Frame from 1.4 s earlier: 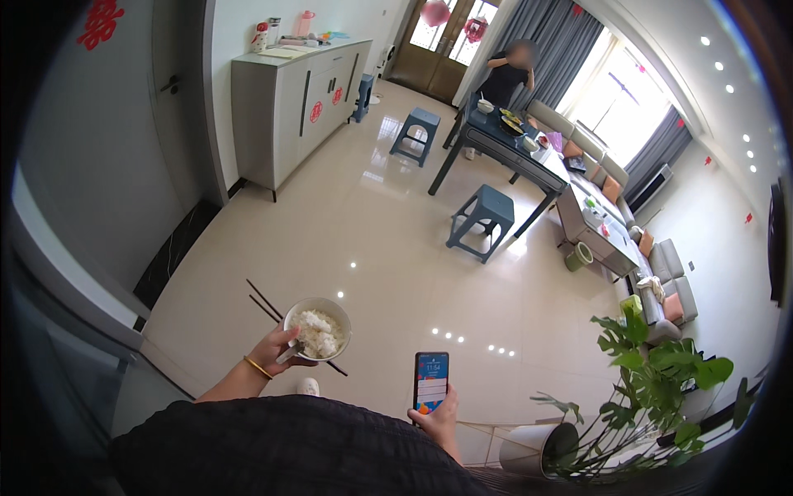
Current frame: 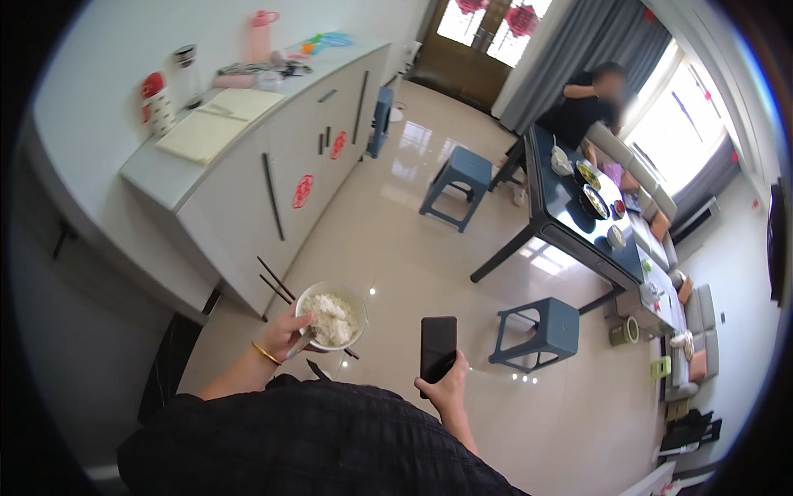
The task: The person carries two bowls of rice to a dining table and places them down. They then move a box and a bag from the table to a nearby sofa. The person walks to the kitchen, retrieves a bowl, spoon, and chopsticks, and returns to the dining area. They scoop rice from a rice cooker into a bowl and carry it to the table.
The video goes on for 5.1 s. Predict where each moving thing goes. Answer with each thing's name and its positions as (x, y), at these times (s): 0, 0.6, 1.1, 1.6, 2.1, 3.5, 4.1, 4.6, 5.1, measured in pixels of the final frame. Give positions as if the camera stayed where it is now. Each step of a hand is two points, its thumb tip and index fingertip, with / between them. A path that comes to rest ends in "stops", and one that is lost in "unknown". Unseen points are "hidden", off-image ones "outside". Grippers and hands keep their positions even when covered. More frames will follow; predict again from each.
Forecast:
white bowl of rice: (331, 317) (392, 164) (409, 107) (436, 80) (450, 70) (523, 79) (546, 99) (572, 118) (586, 137)
pair of dark brown chopsticks: (292, 299) (370, 151) (391, 99) (423, 73) (440, 63) (518, 74) (546, 95) (574, 115) (591, 137)
smartphone: (437, 353) (475, 197) (468, 109) (482, 87) (495, 73) (534, 82) (545, 108) (567, 115) (572, 135)
metal spoon: (301, 342) (370, 174) (393, 112) (422, 81) (440, 69) (516, 76) (539, 94) (566, 112) (583, 132)
left hand: (313, 315)/(325, 300) (381, 155)/(386, 163) (400, 100)/(405, 109) (430, 74)/(433, 82) (445, 64)/(448, 71) (522, 75)/(523, 80) (546, 95)/(548, 101) (572, 114)/(574, 120) (587, 134)/(589, 141)
right hand: (419, 381)/(459, 352) (456, 231)/(483, 220) (472, 134)/(464, 137) (485, 106)/(478, 110) (494, 87)/(494, 91) (530, 89)/(535, 95) (543, 114)/(544, 120) (559, 118)/(563, 125) (566, 138)/(566, 146)

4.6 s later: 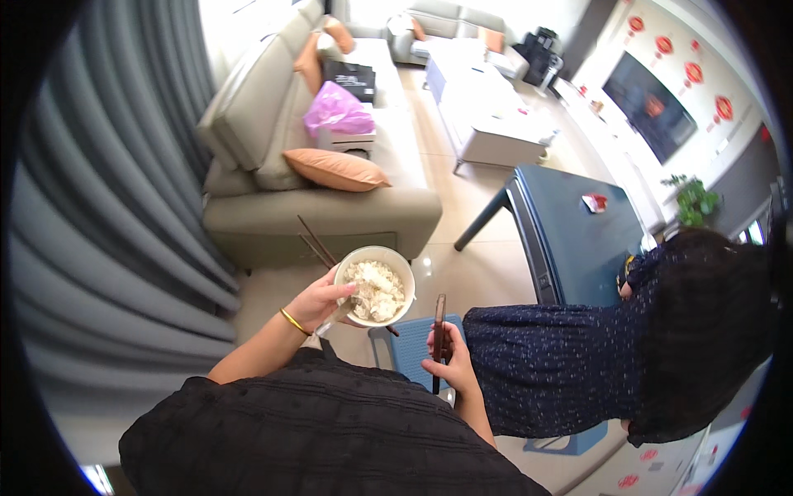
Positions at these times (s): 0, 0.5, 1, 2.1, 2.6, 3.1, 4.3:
white bowl of rice: (374, 286) (439, 213) (494, 226) (573, 260) (579, 266) (574, 265) (577, 259)
pair of dark brown chopsticks: (332, 262) (420, 178) (485, 195) (569, 243) (554, 281) (580, 279) (580, 261)
smartphone: (439, 342) (474, 289) (506, 305) (592, 287) stops
metal spoon: (337, 315) (404, 217) (468, 218) (561, 251) (567, 257) stops
left hand: (352, 286)/(364, 263) (428, 202)/(438, 195) (489, 213)/(495, 216) (572, 251)/(572, 255) (580, 257)/(580, 261) (575, 260)/(571, 260) (576, 250)/(569, 251)
right hand: (420, 363)/(434, 331) (449, 300)/(478, 299) (482, 309)/(505, 323) (568, 285)/(574, 287) (558, 281)/(553, 279) (572, 288)/(569, 284) (580, 277)/(578, 279)

